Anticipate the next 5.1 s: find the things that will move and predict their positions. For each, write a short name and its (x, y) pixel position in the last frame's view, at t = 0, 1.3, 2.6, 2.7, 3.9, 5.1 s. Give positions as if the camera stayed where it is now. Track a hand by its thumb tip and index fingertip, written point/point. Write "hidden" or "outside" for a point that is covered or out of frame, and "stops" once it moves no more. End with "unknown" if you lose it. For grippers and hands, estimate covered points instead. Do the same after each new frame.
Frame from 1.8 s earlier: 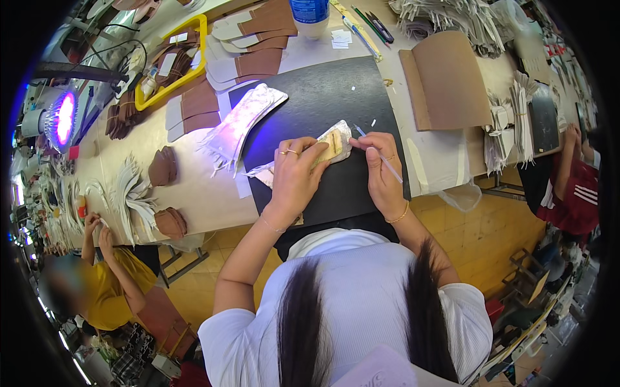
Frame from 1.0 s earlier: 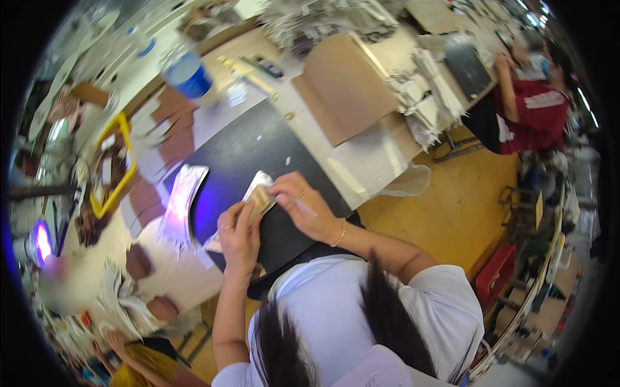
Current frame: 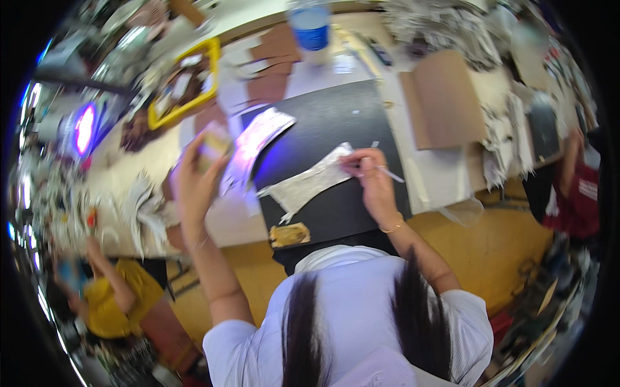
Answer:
yellow card template: (213, 145) (333, 174) (327, 174) (317, 177) (330, 165) (342, 163)
left hand: (223, 160)/(206, 135) (332, 189)/(330, 179) (326, 191)/(320, 180) (318, 193)/(311, 181) (334, 178)/(332, 169) (343, 174)/(338, 166)
right hand: (365, 158)/(349, 158) (373, 166)/(361, 162) (367, 162)/(358, 156) (360, 164)/(354, 159) (367, 164)/(360, 158) (363, 165)/(359, 163)

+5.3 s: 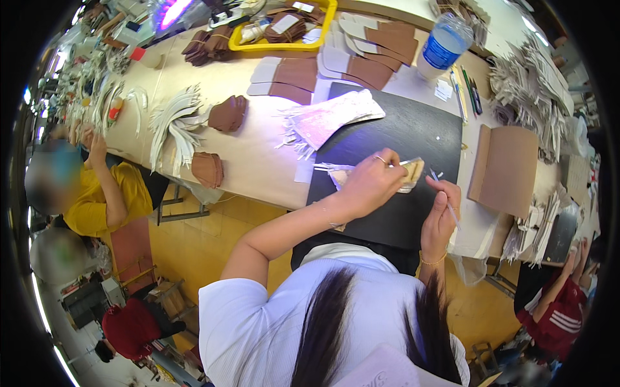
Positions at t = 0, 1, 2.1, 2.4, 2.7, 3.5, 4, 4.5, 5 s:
yellow card template: (407, 174) (297, 146) (393, 193) (392, 191) (394, 191) (395, 192) (398, 196) (400, 194) (403, 197)
thin blue marking pen: (446, 199) (360, 172) (437, 216) (437, 214) (437, 211) (426, 230) (443, 216) (444, 208) (446, 205)
white fringed fabric piece: (378, 176) (314, 131) hidden hidden hidden hidden hidden hidden hidden
white fringed fabric piece: hidden (356, 175) (375, 192) (375, 192) (375, 192) (375, 192) (378, 191) stops
left hand: (399, 185)/(401, 174) (312, 138)/(305, 115) (388, 208)/(392, 198) (390, 206)/(394, 196) (390, 206)/(395, 198) (392, 207)/(396, 198) (393, 208)/(398, 199) (393, 205)/(402, 192) (394, 205)/(403, 197)
right hand: (437, 189)/(431, 183) (351, 183)/(353, 176) (428, 205)/(430, 197) (427, 205)/(429, 198) (428, 204)/(428, 194) (414, 208)/(416, 204) (440, 207)/(432, 194) (442, 200)/(432, 190) (443, 197)/(433, 187)

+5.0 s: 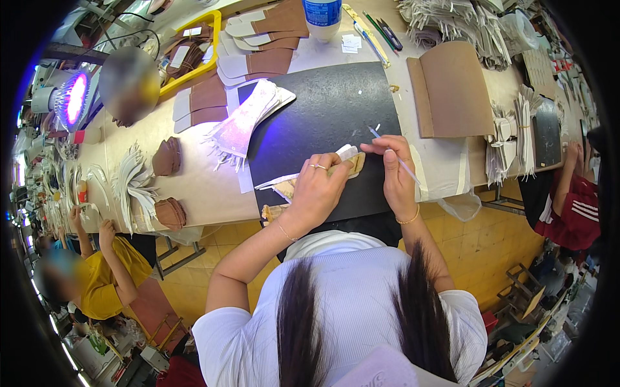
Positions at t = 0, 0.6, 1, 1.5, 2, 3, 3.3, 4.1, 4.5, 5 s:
yellow card template: (349, 165) (358, 163) (203, 156) (243, 102) (313, 159) (336, 163) (337, 162) (345, 170) (312, 176) (241, 107)
thin blue marking pen: (394, 155) (380, 139) (385, 153) (396, 161) (389, 168) (374, 180) (364, 181) (388, 150) (370, 163) (386, 164)
white fringed fabric piece: (323, 167) (307, 178) (201, 157) (243, 116) hidden hidden hidden hidden hidden hidden
white fringed fabric piece: hidden hidden (319, 176) (319, 176) (319, 176) (319, 176) (319, 176) (320, 171) (299, 183) (245, 113)
left hand: (343, 176)/(348, 165) (352, 175)/(356, 157) (215, 164)/(192, 146) (256, 108)/(243, 90) (316, 175)/(313, 164) (338, 178)/(338, 169) (339, 180)/(338, 169) (342, 183)/(340, 177) (311, 195)/(307, 181) (251, 107)/(244, 94)
right hand: (385, 149)/(373, 143) (380, 140)/(368, 137) (375, 149)/(366, 144) (385, 155)/(377, 148) (379, 162)/(371, 155) (358, 167)/(356, 163) (350, 169)/(352, 166) (380, 144)/(365, 144) (358, 159)/(353, 152) (376, 159)/(369, 152)

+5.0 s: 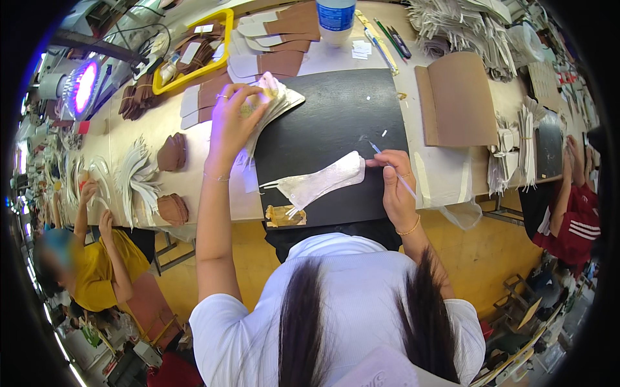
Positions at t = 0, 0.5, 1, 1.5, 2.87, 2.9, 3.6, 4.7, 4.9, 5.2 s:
yellow card template: (254, 104) (335, 169) (341, 169) (343, 168) (250, 110) (255, 108) (344, 173) (347, 174) stops
thin blue marking pen: (393, 170) (390, 176) (389, 177) (380, 186) (392, 178) (394, 177) (395, 178) (381, 188) (371, 203) (399, 182)
white fringed fabric piece: (320, 181) (320, 181) (320, 181) (320, 181) (256, 118) (258, 116) hidden hidden hidden hidden
left hand: (263, 106)/(257, 93) (337, 185)/(337, 176) (341, 183)/(342, 173) (341, 183)/(343, 174) (260, 119)/(248, 101) (264, 115)/(253, 97) (342, 189)/(342, 178) (343, 190)/(345, 177) stops
right hand: (383, 165)/(377, 157) (381, 171)/(372, 162) (381, 172)/(372, 164) (362, 175)/(361, 167) (383, 170)/(375, 164) (386, 170)/(377, 164) (388, 172)/(378, 166) (364, 176)/(364, 175) (359, 191)/(361, 191) (384, 173)/(381, 168)

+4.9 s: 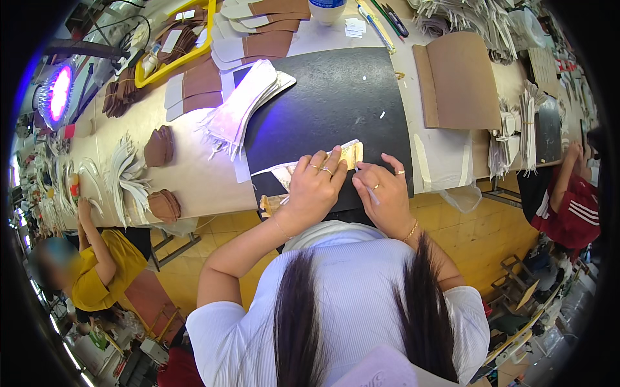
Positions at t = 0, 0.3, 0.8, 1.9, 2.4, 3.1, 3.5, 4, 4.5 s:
yellow card template: (343, 158) (341, 163) (313, 162) (242, 111) (337, 158) (340, 160) (341, 160) (339, 161) (278, 165)
thin blue marking pen: (369, 189) (396, 169) (378, 170) (325, 176) (403, 151) (401, 154) (385, 179) (364, 189) (348, 152)
white fringed fabric piece: (319, 165) (318, 162) (303, 170) (251, 93) hidden hidden hidden hidden hidden
white fringed fabric piece: hidden hidden (332, 163) (305, 163) (314, 168) (314, 168) (314, 168) (314, 168) (305, 179)
left hand: (338, 175)/(342, 163) (342, 174)/(340, 167) (315, 174)/(312, 159) (254, 111)/(248, 96) (336, 174)/(337, 163) (337, 176)/(338, 164) (336, 176)/(338, 164) (335, 177)/(339, 162) (288, 182)/(286, 170)
right hand: (356, 177)/(358, 177) (382, 158)/(379, 152) (364, 160)/(364, 152) (314, 185)/(317, 174) (391, 153)/(383, 135) (391, 156)/(381, 134) (370, 166)/(365, 156) (355, 175)/(354, 170) (338, 173)/(335, 151)

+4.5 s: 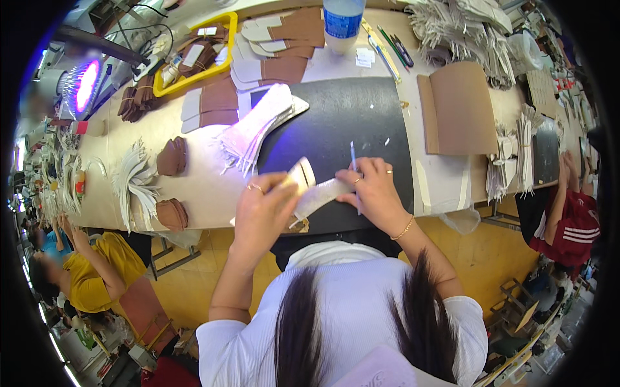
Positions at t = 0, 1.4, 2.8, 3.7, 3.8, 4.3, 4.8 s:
yellow card template: (294, 181) (298, 222) (298, 222) (298, 222) (298, 222) hidden hidden
thin blue marking pen: (355, 174) (306, 93) (290, 135) (290, 135) (290, 135) (290, 135) hidden
stack of white fringed fabric pieces: (260, 122) (265, 117) (282, 148) (291, 163) (286, 171) (303, 188) (298, 165)
thin rubber band: hidden hidden hidden (372, 137) (382, 138) (327, 224) hidden
left hand: (296, 202)/(295, 190) (283, 141)/(259, 105) (312, 153)/(301, 131) (296, 156)/(321, 143) (291, 161)/(324, 142) (324, 168)/(332, 175) (312, 186)/(305, 152)
right hand: (343, 195)/(342, 175) (347, 121)/(334, 110) (389, 109)/(390, 111) (380, 135)/(379, 122) (380, 135)/(376, 111) (389, 274)/(340, 253) (346, 178)/(335, 91)

